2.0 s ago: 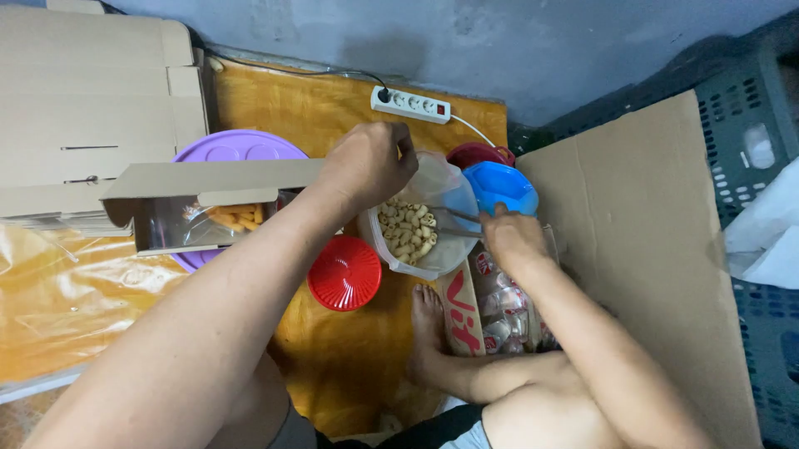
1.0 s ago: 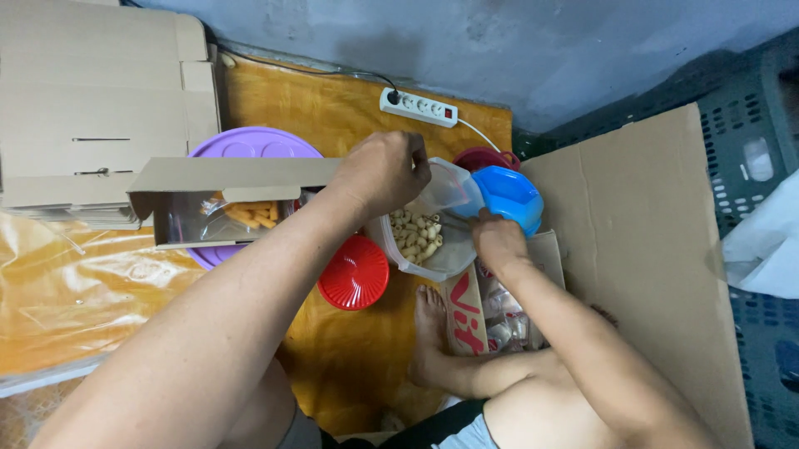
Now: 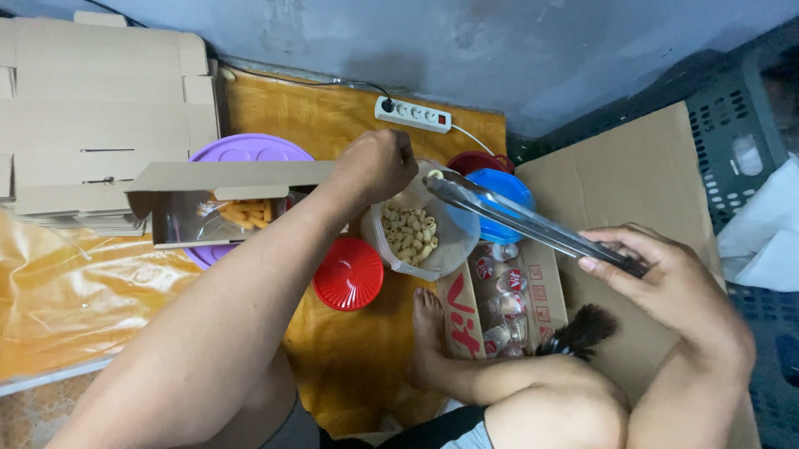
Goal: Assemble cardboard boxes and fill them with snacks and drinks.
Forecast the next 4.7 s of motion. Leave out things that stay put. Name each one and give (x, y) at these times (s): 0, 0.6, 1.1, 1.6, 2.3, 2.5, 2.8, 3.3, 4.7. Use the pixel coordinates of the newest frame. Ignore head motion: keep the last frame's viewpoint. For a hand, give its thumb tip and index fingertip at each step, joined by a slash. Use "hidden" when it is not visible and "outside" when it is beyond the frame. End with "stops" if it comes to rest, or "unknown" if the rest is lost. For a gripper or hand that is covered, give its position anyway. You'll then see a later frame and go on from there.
metal tongs: (534, 224) (517, 218) (466, 241) (463, 240) (558, 210) (548, 224) (536, 222) (494, 226) (523, 210)
clear zip bag of pale snacks: (417, 188) (431, 176) (439, 184) (437, 187) (420, 184) (417, 186) (415, 189) (434, 184) (415, 187)
left hand: (405, 155)/(404, 163) (425, 146)/(419, 148) (422, 160)/(417, 161) (422, 165)/(419, 166) (411, 158)/(405, 160) (411, 156)/(407, 159) (415, 160)/(411, 164) (426, 151)/(421, 152) (411, 159)/(409, 162)
right hand: (589, 264)/(582, 240) (554, 244)/(553, 230) (483, 254)/(490, 242) (480, 249)/(486, 241) (605, 248)/(606, 229) (606, 266)/(606, 242) (592, 267)/(591, 238) (531, 251)/(532, 231) (578, 245)/(571, 231)

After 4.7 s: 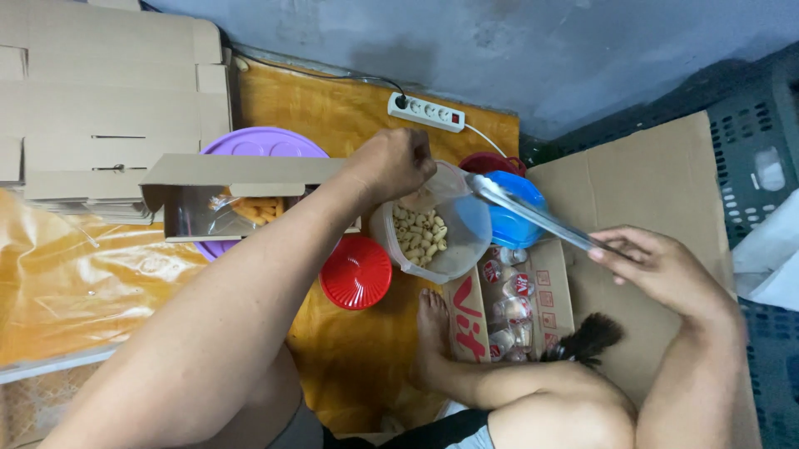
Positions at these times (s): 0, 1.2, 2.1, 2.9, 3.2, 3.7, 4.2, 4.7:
metal tongs: (539, 217) (563, 208) (475, 233) (490, 231) (491, 236) (471, 239) (478, 239) (471, 243)
clear zip bag of pale snacks: (431, 190) (444, 175) (458, 180) (448, 181) (450, 183) (454, 188) stops
left hand: (428, 161)/(425, 164) (446, 136)/(441, 146) (460, 145)/(456, 147) (443, 150)/(440, 152) (447, 152)/(446, 152) (442, 154)/(440, 157) (444, 157)/(442, 158) (445, 160)/(445, 162)
right hand: (595, 255)/(587, 241) (604, 247)/(603, 227) (499, 237)/(491, 233) (523, 242)/(518, 229) (513, 249)/(511, 231) (490, 247)/(489, 242) (507, 247)/(505, 239) (494, 237)/(489, 238)

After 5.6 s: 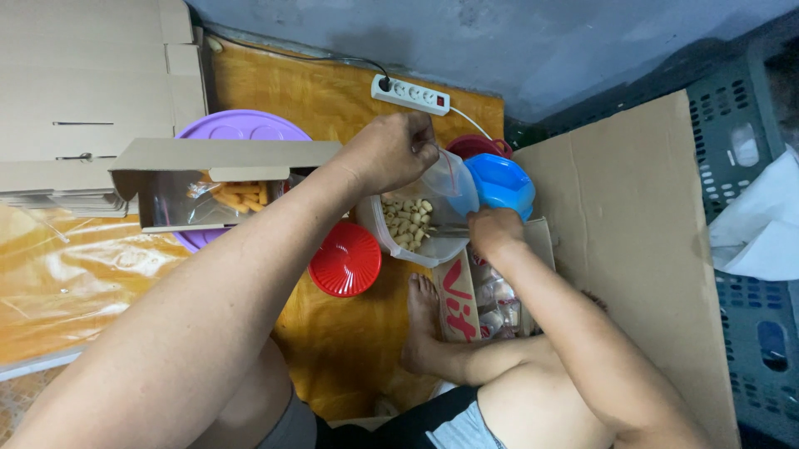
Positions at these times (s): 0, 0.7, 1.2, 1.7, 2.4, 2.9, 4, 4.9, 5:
metal tongs: (454, 229) (520, 210) (562, 210) (569, 133) (573, 21) outside outside outside outside
clear zip bag of pale snacks: (441, 178) (420, 174) (418, 176) (432, 172) (481, 173) (501, 169) (439, 164) (395, 177) (400, 181)
left hand: (434, 147)/(428, 151) (427, 138)/(421, 145) (426, 135)/(423, 144) (432, 127)/(434, 142) (486, 114)/(479, 131) (541, 206)/(498, 168) (427, 86)/(447, 111) (378, 126)/(373, 119) (386, 148)/(372, 98)
right hand: (476, 220)/(475, 227) (556, 232)/(554, 222) (619, 255)/(611, 230) (626, 219)/(615, 194) (516, 159)/(517, 169) (567, 130)/(548, 159) (492, 130)/(491, 131) (466, 119)/(459, 141) (467, 122)/(463, 135)

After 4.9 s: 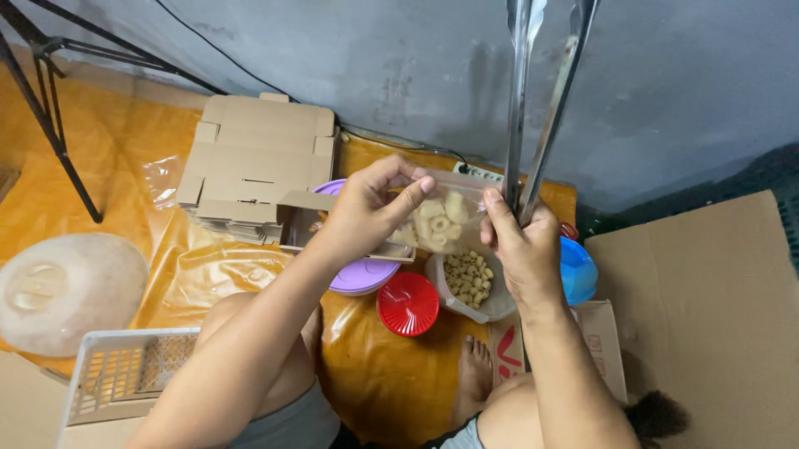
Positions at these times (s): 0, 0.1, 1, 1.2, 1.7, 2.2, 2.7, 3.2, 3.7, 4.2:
metal tongs: (539, 100) (547, 99) (554, 100) (544, 102) (529, 105) (488, 111) (526, 112) (503, 113) (500, 119) (495, 123)
clear zip bag of pale snacks: (439, 217) (443, 221) (447, 226) (446, 225) (442, 239) (411, 253) (277, 252) (289, 229) (309, 228) (318, 224)
left hand: (431, 184)/(429, 181) (434, 198)/(431, 169) (428, 188)/(426, 188) (424, 191)/(424, 191) (408, 223)/(407, 221) (395, 243)/(388, 240) (253, 251)/(252, 260) (296, 248)/(288, 253) (330, 254)/(319, 258) (346, 253)/(339, 236)
right hand: (490, 185)/(486, 199) (492, 188)/(490, 197) (499, 194)/(501, 199) (494, 197)/(495, 201) (485, 207)/(478, 213) (448, 214)/(444, 214) (480, 206)/(475, 213) (467, 212)/(462, 218) (467, 216)/(462, 227) (463, 218)/(458, 229)

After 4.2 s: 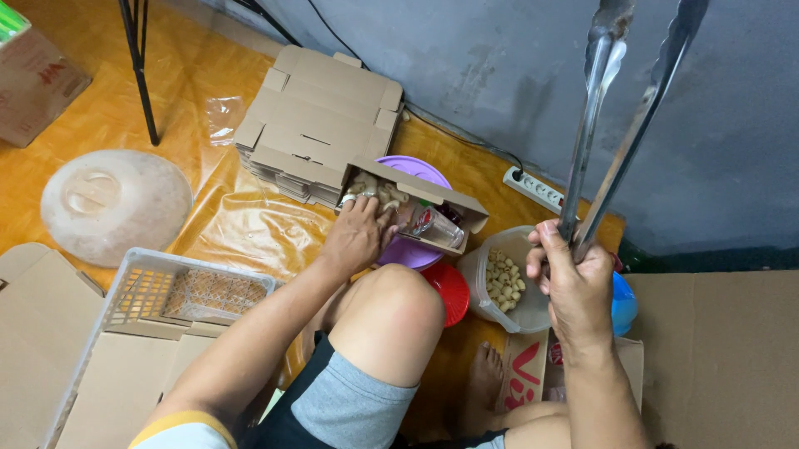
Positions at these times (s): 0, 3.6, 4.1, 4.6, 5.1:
metal tongs: (614, 128) outside outside outside (532, 303)
clear zip bag of pale snacks: (375, 195) hidden hidden (352, 198) (352, 198)
empty clear zip bag: hidden hidden outside (688, 424) (482, 342)
right hand: (548, 220)/(537, 231) outside outside (691, 433)/(726, 431) (489, 336)/(490, 336)

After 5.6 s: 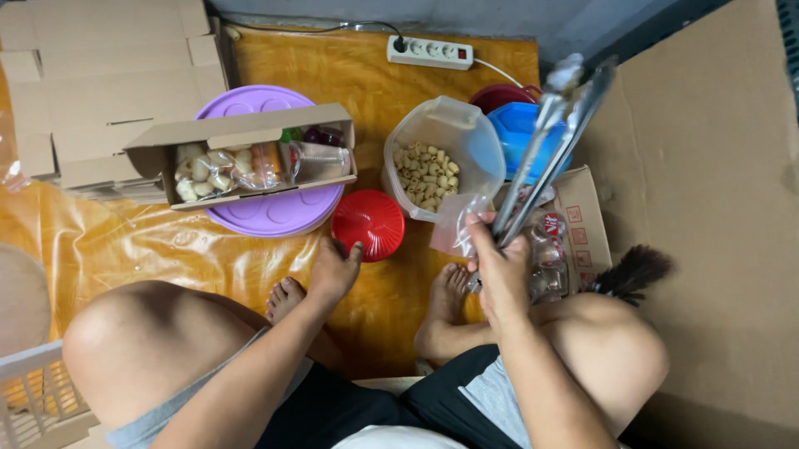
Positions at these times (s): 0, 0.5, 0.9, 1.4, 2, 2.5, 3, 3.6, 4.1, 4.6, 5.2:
metal tongs: (549, 160) (547, 161) (544, 161) (539, 164) (532, 164) (533, 168) (443, 180) (422, 196) (423, 189) (416, 194) (458, 274)
empty clear zip bag: (459, 224) (448, 226) (443, 229) (445, 231) (439, 233) (445, 239) (413, 257) (403, 267) (407, 261) (405, 262) (309, 241)
round red ribbed lid: (368, 224) (369, 227) (370, 227) (372, 231) (372, 226) (336, 218) (320, 225) stops
left hand: (360, 244)/(345, 249) (343, 244)/(333, 245) (345, 240)/(336, 242) (346, 243)/(339, 240) (339, 234)/(334, 237) (315, 240)/(311, 250) (408, 256)/(397, 238) (394, 253)/(396, 250) (395, 264)/(393, 257) (390, 261)/(388, 259) (276, 238)/(273, 233)
right hand: (469, 219)/(474, 220) (476, 216)/(481, 219) (471, 217)/(478, 220) (468, 221)/(474, 223) (466, 223)/(471, 225) (466, 226)/(473, 229) (413, 254)/(420, 249) (409, 260)/(411, 256) (421, 261)/(427, 249) (414, 261)/(423, 250) (483, 299)/(494, 271)

